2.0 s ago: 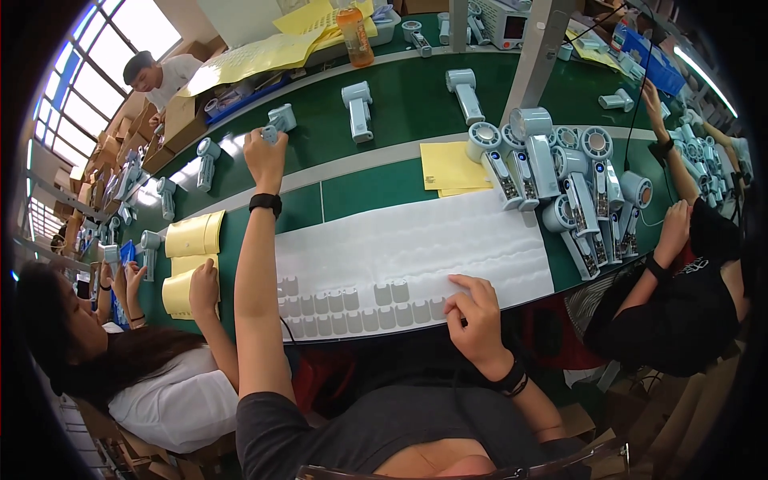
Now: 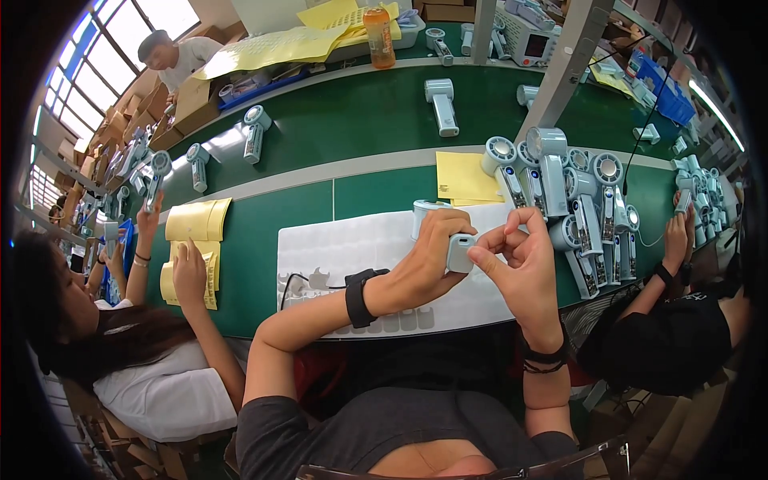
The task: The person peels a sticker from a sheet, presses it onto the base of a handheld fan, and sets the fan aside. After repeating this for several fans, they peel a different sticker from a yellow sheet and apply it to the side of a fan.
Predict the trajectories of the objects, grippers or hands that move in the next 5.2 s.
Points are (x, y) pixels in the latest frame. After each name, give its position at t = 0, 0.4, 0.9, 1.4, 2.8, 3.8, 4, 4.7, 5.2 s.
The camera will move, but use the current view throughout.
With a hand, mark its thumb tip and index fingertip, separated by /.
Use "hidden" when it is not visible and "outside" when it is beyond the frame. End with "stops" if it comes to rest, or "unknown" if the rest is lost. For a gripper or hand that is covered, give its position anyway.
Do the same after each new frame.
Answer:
light blue handheld fan: hidden (447, 224) (410, 236) (406, 273) (355, 84) (419, 82) stops
light blue handheld fan: (198, 166) (198, 166) (198, 166) (198, 166) (198, 166) (233, 118) (240, 112) (294, 144) (294, 144)
light blue handheld fan: (254, 132) (254, 132) (254, 132) (254, 132) (254, 132) (357, 98) (357, 95) (348, 121) (362, 122)
right hand: (470, 252)/(505, 230) (470, 246)/(506, 225) (505, 234)/(514, 211) (494, 269)/(492, 242) (466, 255)/(473, 239) (384, 134)/(392, 129) (390, 133)/(396, 128) (405, 192)/(410, 173) (435, 297)/(427, 285)

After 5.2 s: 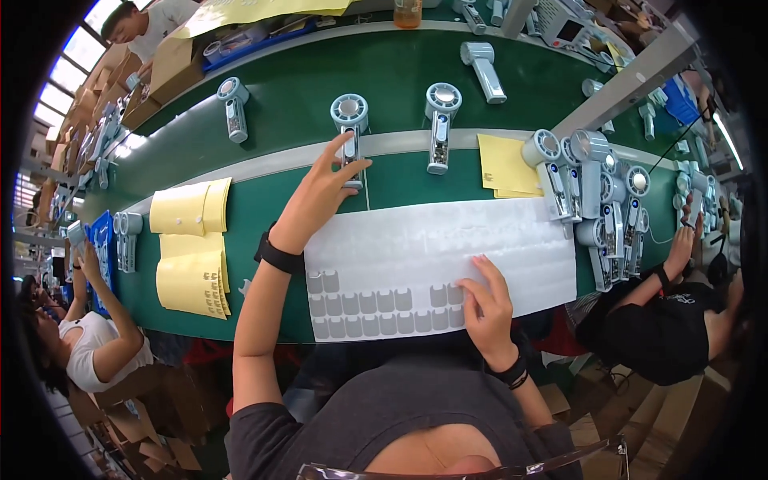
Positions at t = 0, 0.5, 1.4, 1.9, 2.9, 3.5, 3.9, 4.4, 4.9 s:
light blue handheld fan: (350, 134) (350, 126) (385, 145) (411, 142) (443, 166) (444, 160) (447, 155) (394, 73) (490, 72)
light blue handheld fan: (440, 124) (440, 124) (440, 124) (440, 124) (440, 124) (440, 124) (440, 124) (515, 104) (547, 97)
light blue handheld fan: (234, 108) (234, 108) (234, 108) (234, 108) (234, 108) (234, 108) (234, 108) (234, 108) (415, 66)
gray sticker: hidden hidden hidden hidden (475, 224) (459, 206) (459, 204) hidden hidden
left hand: (352, 192)/(367, 162) (358, 156)/(350, 123) (405, 164)/(383, 129) (411, 167)/(405, 128) (443, 222)/(457, 177) (446, 221)/(459, 176) (445, 222)/(460, 176) (374, 148)/(399, 120) (391, 90)/(412, 71)
right hand: (474, 291)/(467, 279) (478, 292)/(470, 282) (467, 297)/(470, 286) (461, 294)/(467, 287) (482, 222)/(494, 199) (468, 201)/(501, 180) (466, 201)/(500, 183) (513, 119)/(519, 112) (531, 101)/(529, 98)

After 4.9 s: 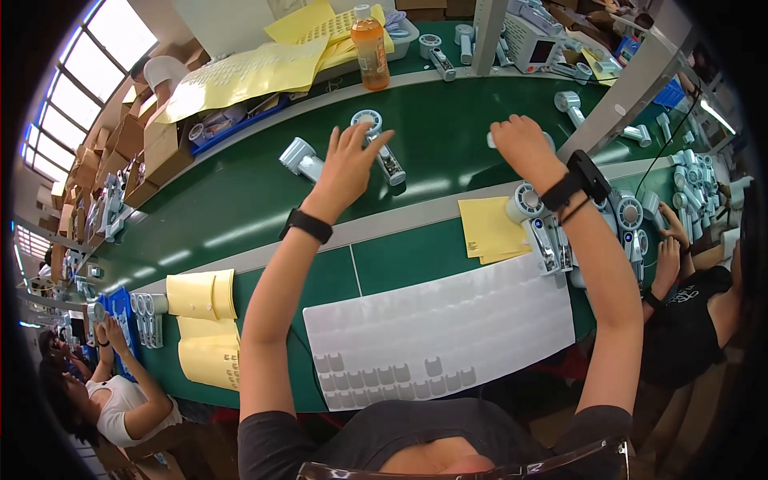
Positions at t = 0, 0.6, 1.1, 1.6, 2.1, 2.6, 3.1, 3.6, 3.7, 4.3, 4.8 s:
light blue handheld fan: (522, 140) (442, 221) (442, 221) (442, 221) (442, 221) (442, 221) (442, 221) (442, 221) (442, 221) (417, 228) (448, 310)
light blue handheld fan: (379, 148) (352, 261) (372, 315) (386, 337) (394, 364) (392, 370) (387, 373) (351, 203) (432, 192) stops
gray sticker: hidden (432, 363) (432, 363) (432, 369) (428, 355) (431, 354) (425, 329) hidden hidden hidden hidden
gray sticker: hidden hidden hidden hidden hidden hidden hidden hidden hidden (399, 375) (482, 339)
left hand: (366, 165)/(383, 142) (365, 273)/(361, 243) (402, 304)/(363, 273) (402, 322)/(391, 288) (412, 345)/(426, 318) (414, 347)/(431, 321) (403, 313)/(428, 291) (358, 202)/(385, 184) (376, 210)/(409, 192) (423, 227)/(416, 204) (451, 315)/(457, 285)
right hand: (508, 146)/(505, 144) (452, 322)/(441, 315) (448, 361)/(444, 356) (442, 366)/(444, 362) (434, 354)/(470, 322) (437, 353)/(473, 326) (452, 323)/(473, 306) (415, 369)/(411, 360) (412, 372)/(406, 362) (400, 371)/(403, 365) (486, 335)/(517, 309)

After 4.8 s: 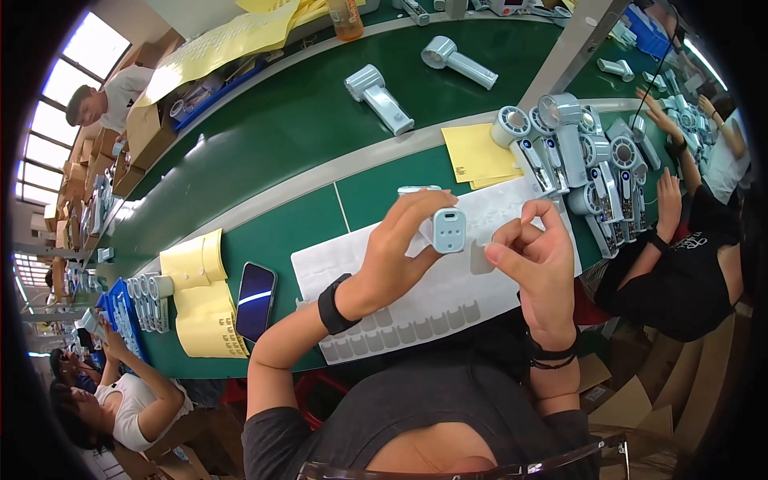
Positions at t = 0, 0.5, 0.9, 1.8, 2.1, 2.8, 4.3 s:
light blue handheld fan: (438, 220) (438, 225) (436, 228) (333, 118) (319, 122) stops
light blue handheld fan: hidden hidden hidden hidden hidden (227, 255) (435, 182)
gray sticker: (481, 258) (459, 246) (462, 250) hidden hidden hidden hidden
left hand: (445, 240)/(446, 200) (448, 251)/(457, 213) (447, 253)/(460, 217) (370, 169)/(389, 132) (338, 254)/(333, 214) (290, 294)/(266, 272) (267, 276)/(243, 263)
right hand: (485, 252)/(515, 222) (466, 241)/(507, 218) (461, 247)/(506, 226) (494, 306)/(484, 300) (490, 307)/(487, 305) (491, 268)/(496, 257) (421, 200)/(417, 122)

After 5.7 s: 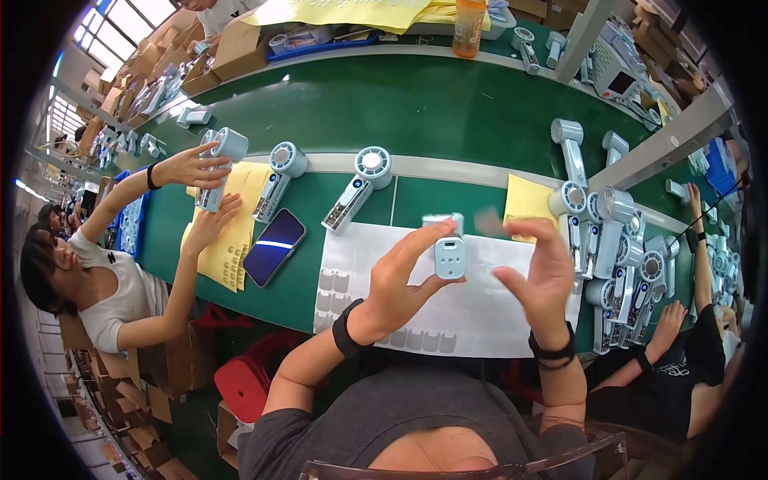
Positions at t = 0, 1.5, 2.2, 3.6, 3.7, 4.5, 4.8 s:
light blue handheld fan: (446, 248) (434, 233) (410, 181) stops
light blue handheld fan: (358, 186) (358, 186) (358, 186) (411, 261) (410, 261) (410, 260) (395, 255)
gray sticker: (488, 222) (458, 273) hidden hidden hidden hidden hidden
left hand: (455, 277)/(451, 228) (445, 272)/(457, 234) (336, 208)/(320, 179) (420, 283)/(413, 257) (420, 283)/(413, 257) (419, 283)/(413, 258) (412, 276)/(407, 260)
right hand: (475, 283)/(499, 219) (483, 254)/(515, 233) (466, 329)/(460, 319) (443, 285)/(466, 252) (443, 284)/(469, 252) (437, 285)/(475, 260) (435, 278)/(466, 260)

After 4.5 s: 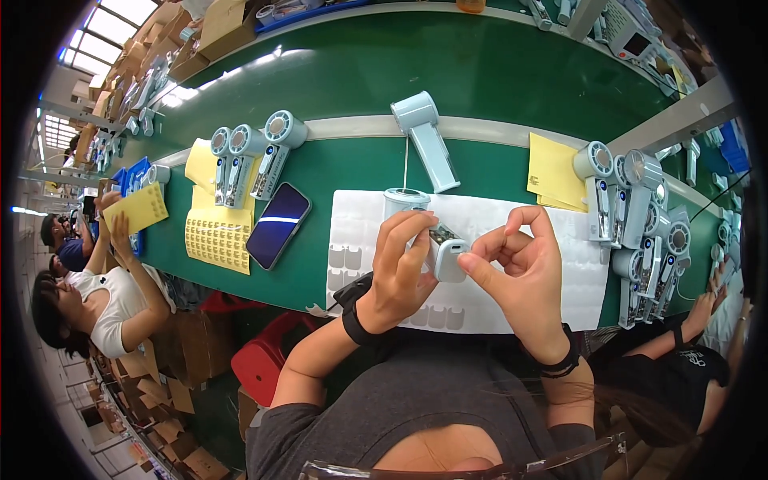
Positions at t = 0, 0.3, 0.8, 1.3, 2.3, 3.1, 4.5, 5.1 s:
light blue handheld fan: (432, 234) (413, 229) (374, 124) (349, 139) stops
light blue handheld fan: (275, 152) (275, 152) (275, 152) (275, 152) (387, 234) (393, 237) (313, 155) (326, 144)
gray sticker: hidden hidden hidden hidden (434, 279) (417, 271) hidden hidden
left hand: (438, 256)/(433, 230) (432, 248)/(426, 232) (374, 172)/(380, 170) (310, 166)/(304, 141) (417, 233)/(404, 222) (426, 238)/(405, 225) (340, 196)/(341, 170) (268, 159)/(250, 147)
right hand: (462, 260)/(504, 230) (458, 251)/(493, 230) (481, 313)/(468, 303) (477, 320)/(471, 311) (444, 267)/(483, 223) (430, 263)/(481, 234) (448, 236)/(457, 235) (428, 285)/(423, 276)

